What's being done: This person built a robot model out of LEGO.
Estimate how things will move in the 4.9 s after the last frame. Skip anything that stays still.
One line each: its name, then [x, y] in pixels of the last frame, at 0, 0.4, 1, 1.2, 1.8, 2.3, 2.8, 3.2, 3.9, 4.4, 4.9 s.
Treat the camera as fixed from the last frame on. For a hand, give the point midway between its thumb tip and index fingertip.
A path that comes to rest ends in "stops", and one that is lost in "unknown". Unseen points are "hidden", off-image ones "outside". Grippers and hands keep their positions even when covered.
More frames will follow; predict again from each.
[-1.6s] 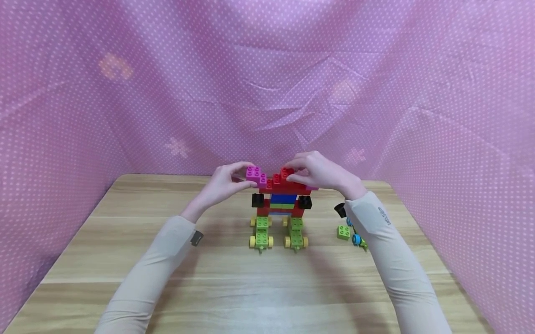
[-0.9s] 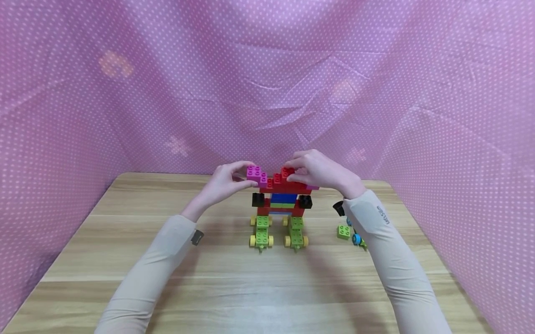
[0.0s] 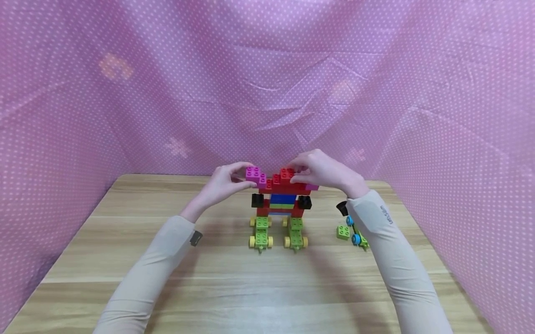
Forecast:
lime green square brick: [343, 233] [343, 233] [343, 233] [343, 233] [343, 233] [339, 232] [339, 232] [344, 219] [353, 178] [336, 161] [309, 161]
right hand: [285, 177] [286, 176] [326, 161] [338, 171] [337, 221] [334, 230] [335, 233] [341, 220] [351, 179] [335, 162] [309, 163]

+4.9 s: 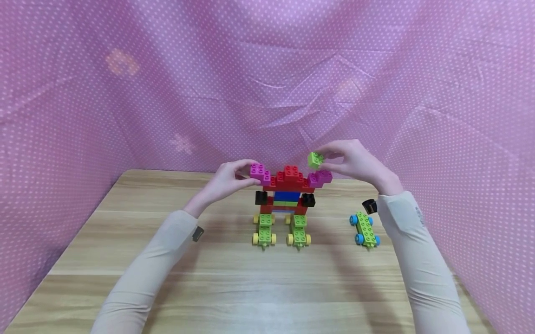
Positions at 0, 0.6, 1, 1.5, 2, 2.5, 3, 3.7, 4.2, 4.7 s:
lime green square brick: [315, 161] [300, 164] [297, 165] stops
right hand: [314, 162] [298, 165] [294, 165] [289, 166] [288, 167] [288, 167] [289, 167] stops

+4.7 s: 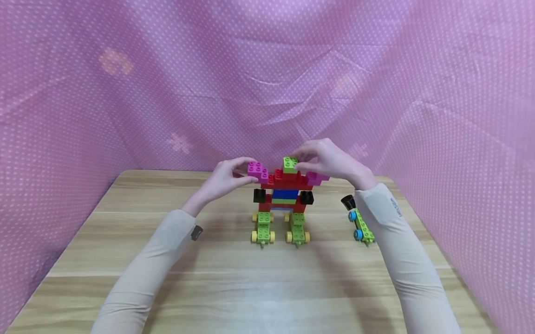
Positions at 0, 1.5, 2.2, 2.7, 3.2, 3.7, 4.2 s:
right hand: [289, 165] [285, 164] [284, 165] [287, 165] [287, 165] [292, 162] [317, 153]

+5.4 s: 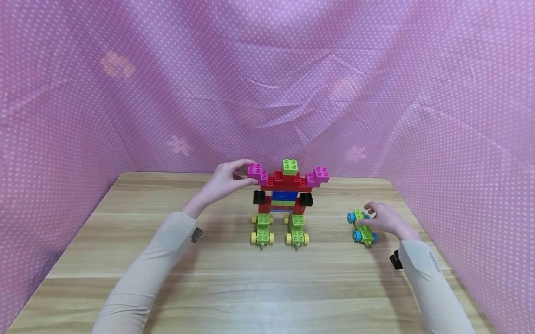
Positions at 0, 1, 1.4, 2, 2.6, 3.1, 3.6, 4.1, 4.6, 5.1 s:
green car base with blue wheels: [363, 227] [362, 229] [353, 228] [352, 228] [354, 222] [365, 198] [359, 165] [325, 150] [293, 153] [286, 159]
right hand: [356, 214] [350, 217] [350, 217] [349, 225] [348, 222] [358, 198] [354, 163] [322, 152] [291, 158] [284, 162]

